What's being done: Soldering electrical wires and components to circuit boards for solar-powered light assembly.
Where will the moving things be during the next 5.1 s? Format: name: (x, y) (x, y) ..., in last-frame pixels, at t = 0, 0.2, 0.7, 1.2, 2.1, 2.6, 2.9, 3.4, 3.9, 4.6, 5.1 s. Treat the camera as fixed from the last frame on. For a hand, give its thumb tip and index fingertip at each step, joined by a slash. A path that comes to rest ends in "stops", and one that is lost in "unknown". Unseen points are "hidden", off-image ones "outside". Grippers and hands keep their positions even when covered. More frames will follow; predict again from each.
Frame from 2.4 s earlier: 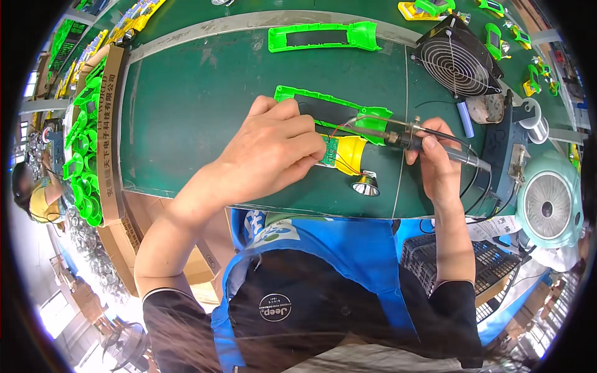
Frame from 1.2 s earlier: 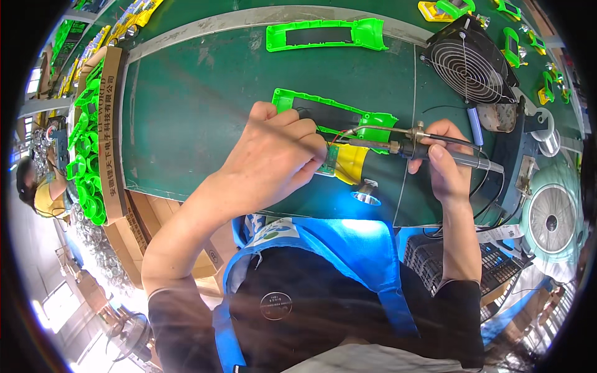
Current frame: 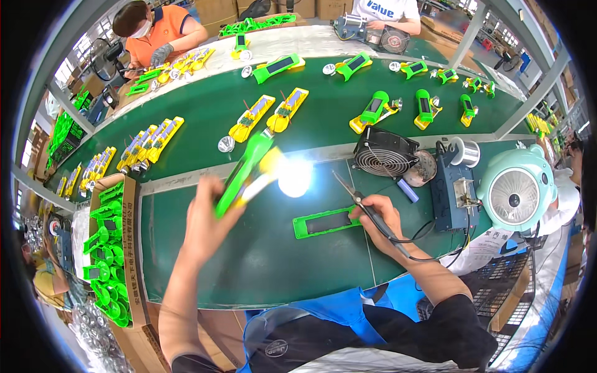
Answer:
soldering iron with solder feed tube: (371, 214) (359, 224) (352, 225) (337, 211) (376, 241) (371, 242) (370, 244) (502, 218) (383, 214) (369, 200) (357, 218)
green solar-panel shell: (243, 173) (316, 113) (330, 123) stops
yellow lamp base with circuit board: (256, 182) (326, 122) (335, 133) stops
green solar-panel shell: (328, 222) (328, 224) (330, 222) (312, 204) (311, 202) (311, 202) (311, 202) (311, 202) (311, 202) (311, 202) (317, 216)
yellow lamp base with circuit board: (287, 109) (287, 109) (291, 104) (270, 248) (310, 232) (311, 230) (310, 230) (311, 231) (313, 230) (287, 248) (287, 248)
left hand: (239, 207)/(220, 189) (306, 139)/(294, 121) (289, 116)/(287, 94) (280, 261)/(264, 226) (308, 241)/(309, 236) (309, 237)/(309, 234) (308, 238)/(308, 235) (308, 236)/(308, 234) (307, 238)/(307, 234) (308, 236)/(303, 222) (285, 229)/(283, 230)
right hand: (358, 216)/(366, 200) (349, 234)/(352, 218) (344, 235)/(351, 218) (329, 218)/(331, 203) (376, 238)/(375, 233) (370, 239)/(373, 235) (367, 247)/(373, 238) (485, 210)/(495, 195) (387, 217)/(387, 207) (361, 207)/(365, 191) (349, 225)/(352, 208)

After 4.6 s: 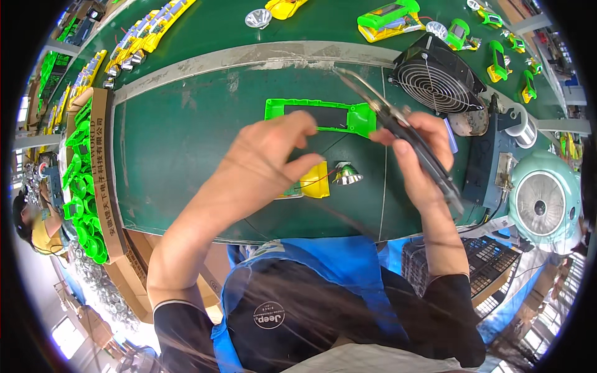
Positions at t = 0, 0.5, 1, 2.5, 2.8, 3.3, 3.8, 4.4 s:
soldering iron with solder feed tube: (406, 135) (382, 154) (383, 144) (412, 159) (407, 155) (404, 115) (420, 147) (408, 161)
green solar-panel shell: (322, 117) (328, 139) (326, 142) (338, 144) (335, 145) (336, 143) (326, 154) (324, 154)
yellow lamp base with circuit board: (294, 183) (294, 183) (294, 183) (294, 183) (294, 183) (272, 185) (294, 178) (293, 176)
left hand: (310, 164)/(305, 144) (278, 149)/(275, 150) (295, 141)/(291, 140) (289, 137)/(287, 138) (290, 141)/(288, 142) (302, 173)/(306, 165) (321, 162)/(327, 158) (322, 162)/(323, 160)
right hand: (393, 142)/(403, 120) (369, 160)/(379, 138) (380, 137)/(380, 135) (417, 159)/(415, 149) (412, 155)/(410, 146) (413, 114)/(405, 101) (428, 142)/(417, 138) (404, 153)/(405, 152)

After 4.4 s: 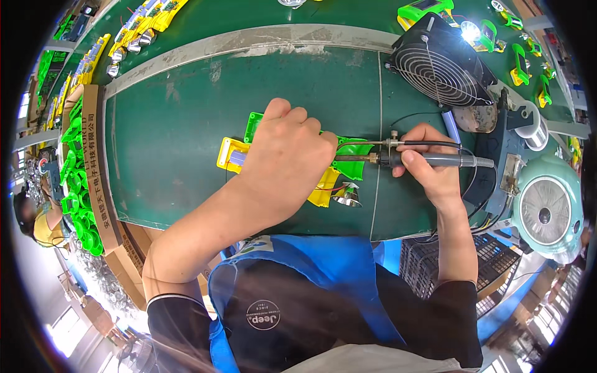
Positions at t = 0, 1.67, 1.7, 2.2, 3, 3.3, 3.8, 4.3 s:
soldering iron with solder feed tube: (406, 159) (415, 152) (415, 153) (387, 171) (393, 184) (414, 171) (442, 178) (434, 170)
green solar-panel shell: (312, 146) (305, 143) (305, 143) (305, 143) (305, 143) (314, 135) (292, 158) outside
yellow lamp base with circuit board: (277, 171) (277, 175) (278, 175) (289, 177) (294, 181) (302, 173) (288, 186) outside
left hand: (310, 154)/(311, 153) (252, 206)/(269, 193) (264, 193)/(279, 182) (282, 182)/(280, 186) (284, 182)/(281, 184) (285, 173)/(285, 174) (258, 195)/(256, 171) outside
right hand: (401, 150)/(404, 148) (434, 158)/(422, 141) (433, 157)/(421, 141) (386, 164)/(384, 157) (397, 181)/(394, 170) (425, 169)/(416, 159) (449, 174)/(438, 165) (445, 171)/(436, 163)

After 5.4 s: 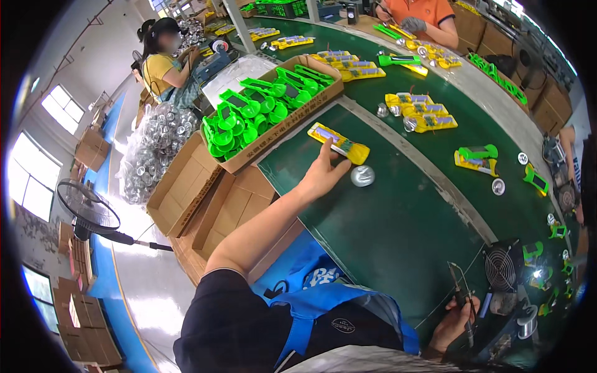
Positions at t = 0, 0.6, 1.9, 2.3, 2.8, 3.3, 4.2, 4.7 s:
soldering iron with solder feed tube: (463, 300) (469, 304) (467, 303) (468, 308) (466, 310) (466, 317) (446, 282) (452, 283)
bunch of green solar-panel shells: (257, 101) (263, 99) (261, 94) (262, 77) (414, 204) (440, 226) (436, 220) (436, 220)
yellow lamp base with circuit board: (435, 122) (435, 122) (435, 122) (435, 122) (435, 122) (435, 122) (454, 130) (451, 137)
left hand: (348, 163)/(331, 142) (238, 112)/(268, 86) (251, 101)/(259, 81) (248, 80)/(255, 60) (407, 204)/(429, 185) (439, 241)/(469, 225) (450, 133)/(451, 116) (436, 149)/(452, 143)
right hand: (470, 302)/(469, 297) (474, 303)/(473, 296) (473, 304)/(471, 295) (473, 307)/(474, 297) (476, 317)/(473, 308) (474, 324)/(471, 316) (442, 295)/(447, 283) (449, 285)/(453, 276)

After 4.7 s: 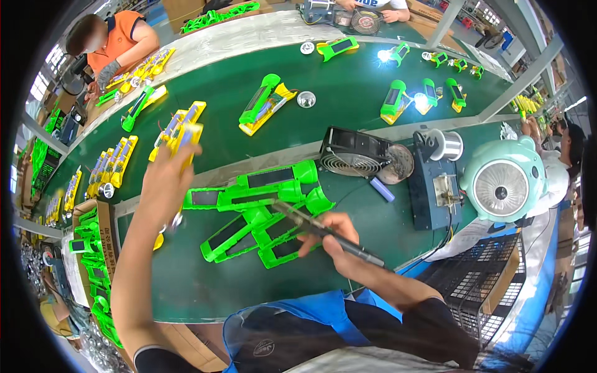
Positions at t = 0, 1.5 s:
soldering iron with solder feed tube: (326, 233) (365, 256)
yellow lamp base with circuit board: (187, 145) (300, 256)
green solar-panel shell: (294, 246) (303, 230)
left hand: (187, 170)/(192, 148) (299, 263)/(298, 261)
right hand: (325, 242)/(322, 225) (363, 256)/(365, 248)

